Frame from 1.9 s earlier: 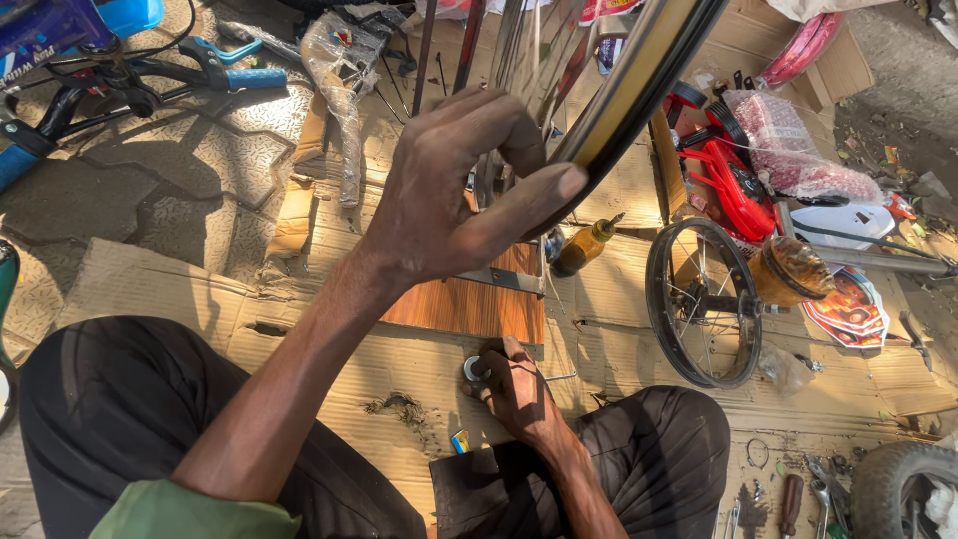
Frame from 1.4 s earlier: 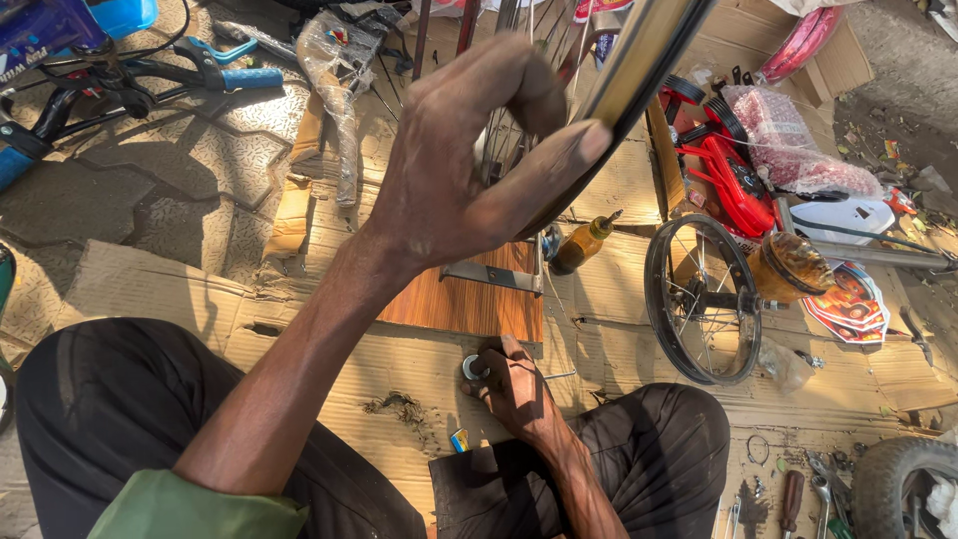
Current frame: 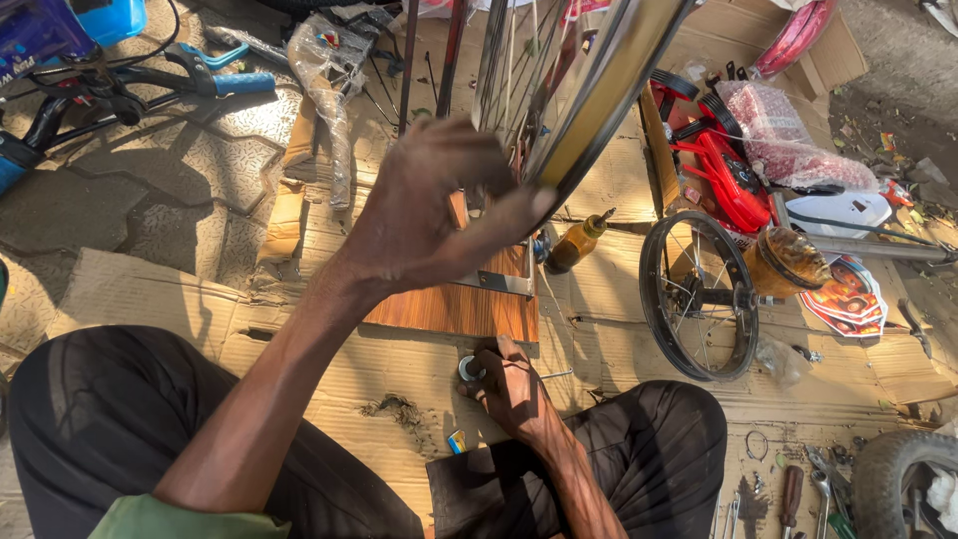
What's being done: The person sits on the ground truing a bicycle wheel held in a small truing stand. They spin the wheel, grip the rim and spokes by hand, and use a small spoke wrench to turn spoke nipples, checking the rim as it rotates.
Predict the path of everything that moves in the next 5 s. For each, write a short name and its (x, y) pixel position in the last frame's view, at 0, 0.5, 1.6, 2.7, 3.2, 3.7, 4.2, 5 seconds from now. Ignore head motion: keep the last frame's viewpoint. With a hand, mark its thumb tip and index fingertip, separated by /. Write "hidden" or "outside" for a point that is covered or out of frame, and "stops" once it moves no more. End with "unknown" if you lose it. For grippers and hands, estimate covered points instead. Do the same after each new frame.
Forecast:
large spoked bicycle wheel with yellow rim tape: (576, 97) (578, 91) (490, 83) outside outside outside outside outside
small round silver spoke wrench: (470, 368) (467, 368) (544, 306) hidden hidden hidden hidden outside
left hand: (536, 203)/(513, 210) (531, 179)/(499, 154) (476, 252)/(461, 221) (530, 206)/(515, 142) (556, 106)/outside (584, 75)/outside (574, 70)/outside (619, 49)/outside
right hand: (470, 390)/(477, 367) (473, 390)/(474, 371) (539, 322)/(541, 320) (563, 91)/(598, 10) outside outside outside outside

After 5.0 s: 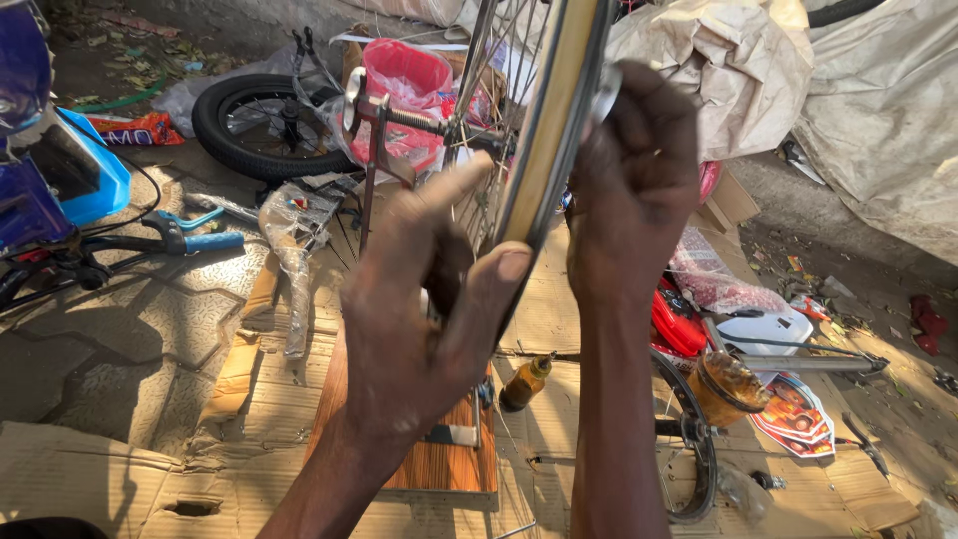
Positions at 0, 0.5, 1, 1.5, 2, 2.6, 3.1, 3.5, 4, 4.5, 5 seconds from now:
large spoked bicycle wheel with yellow rim tape: (536, 150) (532, 115) (523, 158) (517, 195) (540, 182) (546, 165) (538, 124) (543, 104) (544, 88) (535, 116) (536, 96)
small round silver spoke wrench: (605, 93) (523, 66) (518, 104) hidden hidden hidden hidden hidden hidden hidden (517, 74)
left hand: (520, 258)/(476, 164) (496, 269)/(492, 205) (491, 287)/(488, 229) (501, 278)/(495, 214) (515, 230)/(488, 145) (525, 224)/(514, 157) (519, 221)/(502, 135) (517, 230)/(506, 143) (531, 192)/(501, 83) (495, 259)/(485, 168) (493, 260)/(484, 168)
right hand: (579, 124)/(618, 82) (518, 118)/(539, 56) (554, 108)/(520, 85) (579, 87)/(550, 104) (566, 150)/(590, 111) (559, 123)/(565, 93) (524, 101)/(551, 111) (576, 79)/(541, 84) (548, 112)/(553, 109) (528, 151)/(531, 94) (525, 112)/(530, 52)

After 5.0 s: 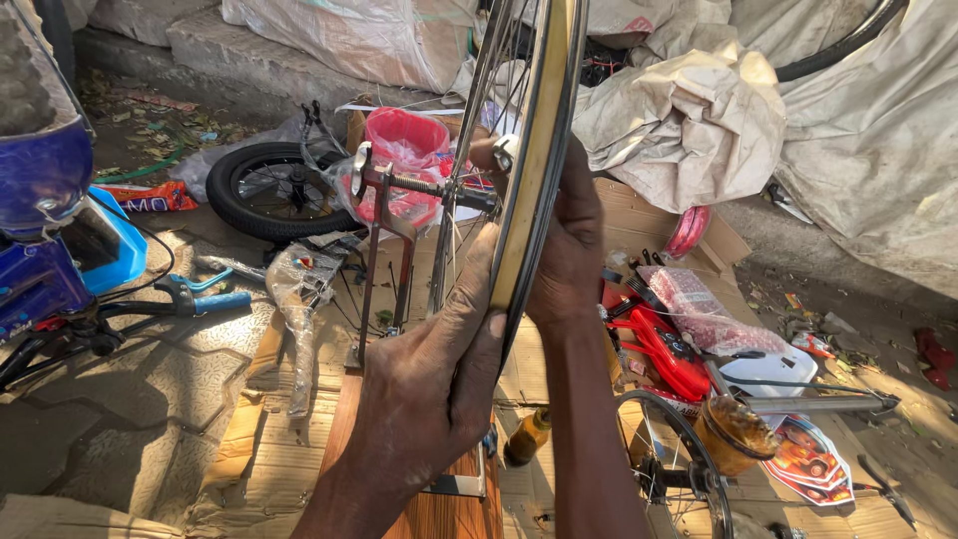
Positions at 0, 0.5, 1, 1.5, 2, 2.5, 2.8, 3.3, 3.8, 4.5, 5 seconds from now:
large spoked bicycle wheel with yellow rim tape: (524, 172) (518, 191) (526, 200) (525, 218) (528, 187) (528, 178) (529, 180) (532, 180) (533, 183) (499, 340) (487, 334)
small round silver spoke wrench: (506, 153) (499, 153) (512, 121) (509, 118) (507, 115) hidden hidden hidden hidden (514, 482) (512, 481)
left hand: (491, 321)/(478, 237) (492, 323)/(483, 242) (513, 282)/(487, 192) (544, 278)/(504, 164) (533, 288)/(498, 140) (580, 279)/(516, 151) (593, 288)/(522, 161) (598, 279)/(517, 143) (600, 270)/(510, 136) (449, 358)/(483, 342) (340, 359)/(383, 377)
right hand: (514, 185)/(516, 134) (520, 191)/(514, 145) (527, 175)/(529, 120) (563, 123)/(541, 136) (523, 136)/(517, 112) (565, 193)/(530, 165) (542, 202)/(543, 160) (537, 187)/(556, 201) (563, 193)/(533, 196) (485, 501)/(498, 484) (482, 500)/(492, 486)

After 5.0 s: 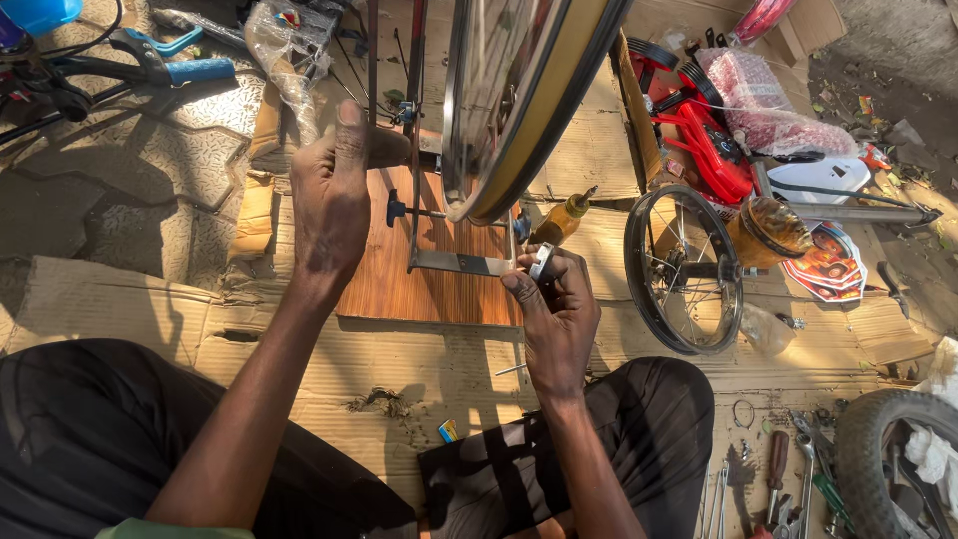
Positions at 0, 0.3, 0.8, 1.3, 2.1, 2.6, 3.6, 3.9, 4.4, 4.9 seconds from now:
large spoked bicycle wheel with yellow rim tape: (524, 97) (526, 95) (555, 52) (568, 27) (592, 7) (589, 20) outside (559, 14) (481, 72) (497, 65)
small round silver spoke wrench: (540, 262) (540, 262) (542, 262) (550, 263) (551, 263) (548, 262) (547, 264) (577, 254) (543, 212) (538, 196)
left hand: (349, 117)/(400, 152) (412, 110)/(432, 132) (561, 138)/(509, 129) (639, 10)/(561, 38) (644, 31)/(554, 64) (588, 99)/(535, 133) (565, 81)/(552, 104) (503, 152)/(480, 151) (435, 248)/(434, 206) (440, 247)/(443, 209)
right hand: (508, 278)/(518, 267) (507, 277)/(521, 266) (510, 276)/(521, 270) (517, 276)/(529, 264) (520, 277)/(529, 271) (519, 279)/(526, 273) (523, 278)/(524, 270) (569, 262)/(552, 250) (534, 238)/(558, 183) (534, 223)/(548, 161)

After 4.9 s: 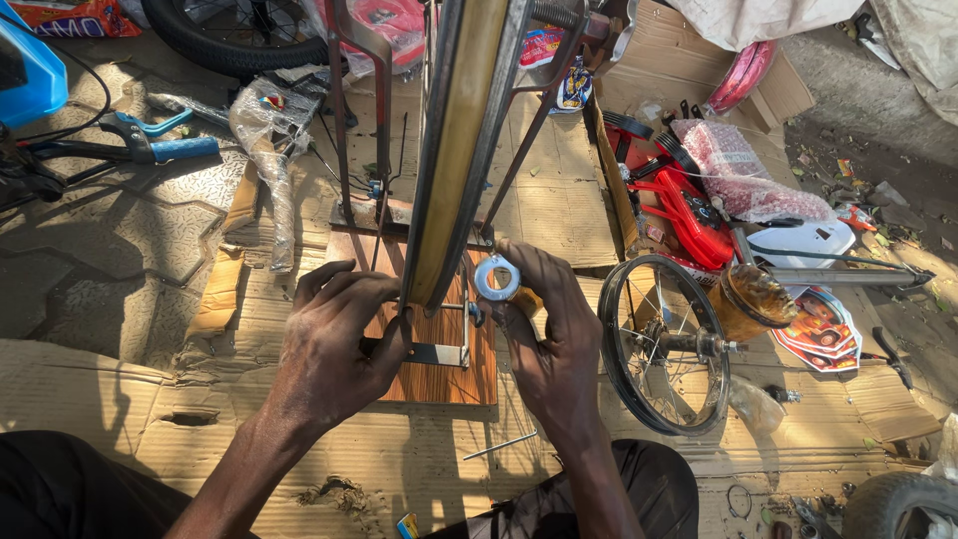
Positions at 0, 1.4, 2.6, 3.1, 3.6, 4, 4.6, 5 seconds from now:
large spoked bicycle wheel with yellow rim tape: (457, 150) (501, 31) outside outside outside outside (510, 10) outside
small round silver spoke wrench: (497, 277) hidden outside outside outside hidden hidden hidden
left hand: (400, 326)/(402, 288) (456, 253)/(437, 151) (468, 117)/outside (473, 132)/(473, 8) (480, 106)/outside (567, 78)/outside (537, 71)/outside (531, 94)/outside
right hand: (495, 303)/(504, 243) (489, 45)/outside outside outside outside outside outside outside

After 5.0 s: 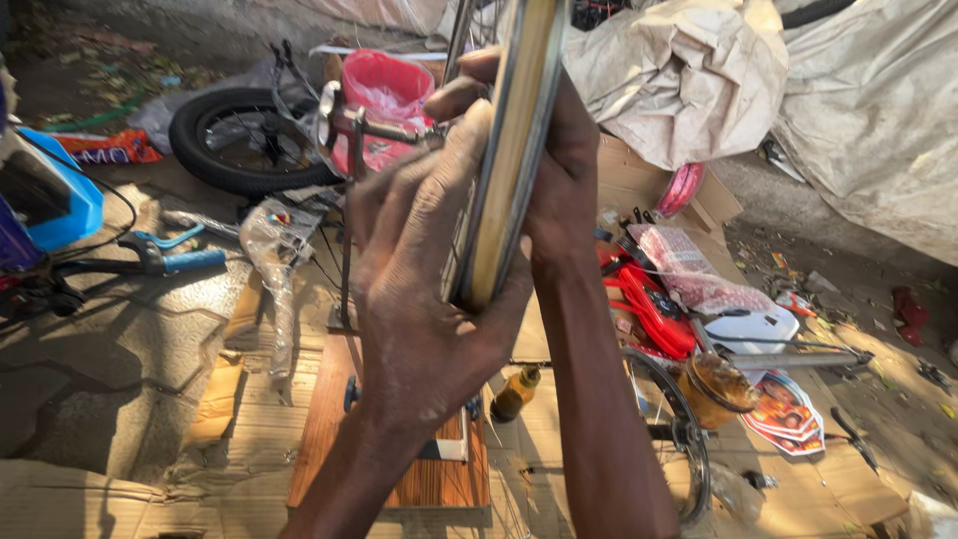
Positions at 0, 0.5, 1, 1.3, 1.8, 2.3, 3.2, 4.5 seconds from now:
large spoked bicycle wheel with yellow rim tape: (506, 157) (508, 162) (505, 154) (512, 161) (513, 171) (506, 176) (487, 218) (467, 239)
left hand: (521, 245)/(474, 121) (536, 238)/(481, 107) (535, 251)/(483, 114) (558, 244)/(474, 91) (616, 252)/(492, 80) (528, 138)/(523, 98) (518, 125)/(513, 58) (507, 53)/(475, 68)
right hand: (489, 125)/(479, 83) (477, 148)/(506, 44) (475, 155)/(463, 122) (532, 149)/(536, 131) (537, 165)/(540, 122) (542, 143)/(515, 107) (503, 137)/(527, 148) (491, 153)/(505, 105)

